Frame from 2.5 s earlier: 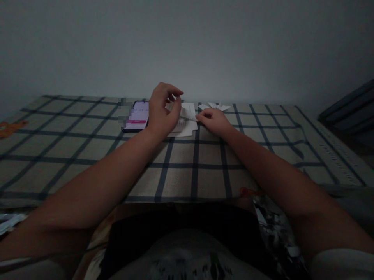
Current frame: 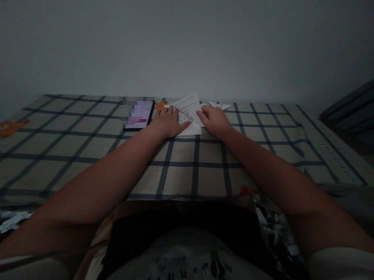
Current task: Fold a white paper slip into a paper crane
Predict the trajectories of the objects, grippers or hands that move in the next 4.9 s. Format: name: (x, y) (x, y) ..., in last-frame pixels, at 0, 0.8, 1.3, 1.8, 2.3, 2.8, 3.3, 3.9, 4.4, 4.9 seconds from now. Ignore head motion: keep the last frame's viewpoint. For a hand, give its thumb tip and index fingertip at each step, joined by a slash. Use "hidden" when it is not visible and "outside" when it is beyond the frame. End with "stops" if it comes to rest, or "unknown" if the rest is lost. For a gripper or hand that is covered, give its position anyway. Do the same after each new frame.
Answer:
white printed paper slip: (189, 107) (192, 107) (194, 108) (195, 109) (196, 109) (196, 109) (196, 109) (196, 106) (197, 108) (199, 109)
right hand: (197, 113)/(201, 119) (201, 109)/(207, 117) (203, 109)/(207, 116) stops

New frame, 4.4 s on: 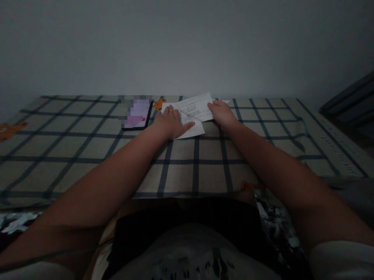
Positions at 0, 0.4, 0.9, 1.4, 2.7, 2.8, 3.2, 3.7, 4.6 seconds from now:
white printed paper slip: (196, 105) (198, 106) (209, 97) (230, 85) (182, 103) (182, 103) (181, 96) (190, 96) (188, 98)
left hand: (195, 122)/(176, 109) (195, 122)/(176, 109) (194, 122)/(174, 109) (190, 121)/(170, 109) (177, 94)/(186, 96) (176, 94)/(185, 95) (174, 91)/(184, 95) (194, 106)/(191, 99) (190, 104)/(189, 99)

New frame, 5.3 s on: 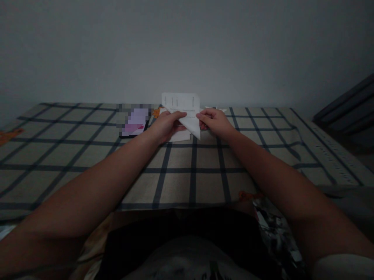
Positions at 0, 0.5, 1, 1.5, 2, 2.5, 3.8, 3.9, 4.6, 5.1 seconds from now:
white printed paper slip: (185, 108) (185, 109) (185, 109) (185, 109) (185, 109) (190, 114) (192, 111) (192, 110) (191, 110) (198, 105)
left hand: (186, 115)/(187, 111) (187, 115)/(187, 111) (187, 115)/(187, 111) (187, 115)/(187, 111) (187, 115)/(187, 110) (190, 119)/(190, 113) (183, 105)/(182, 110) (182, 106)/(181, 109) (179, 105)/(174, 109) (169, 98)/(172, 104)
right hand: (196, 116)/(198, 120) (196, 116)/(198, 121) (196, 116)/(197, 120) (196, 116)/(198, 120) (196, 115)/(199, 120) (195, 111)/(202, 125) (199, 109)/(205, 123) (198, 108)/(205, 123) (198, 109)/(205, 123) (204, 103)/(210, 118)

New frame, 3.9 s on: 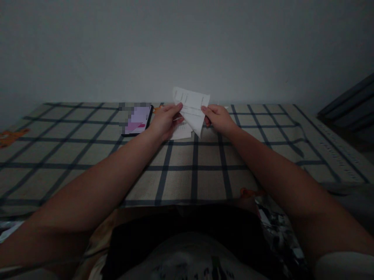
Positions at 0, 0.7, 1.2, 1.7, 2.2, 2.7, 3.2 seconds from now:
white printed paper slip: (193, 107) (192, 107) (199, 102) (192, 105) (192, 103) (191, 99) (193, 97)
left hand: (183, 103)/(182, 107) (180, 102)/(175, 106) (170, 96)/(173, 101) (194, 114)/(193, 116) (192, 112)/(190, 113) (191, 110)/(193, 111) (199, 122)/(200, 124)
right hand: (200, 105)/(206, 120) (199, 106)/(206, 121) (205, 100)/(212, 115) (199, 102)/(207, 119) (203, 96)/(204, 117) (197, 106)/(205, 120) (199, 105)/(207, 117)

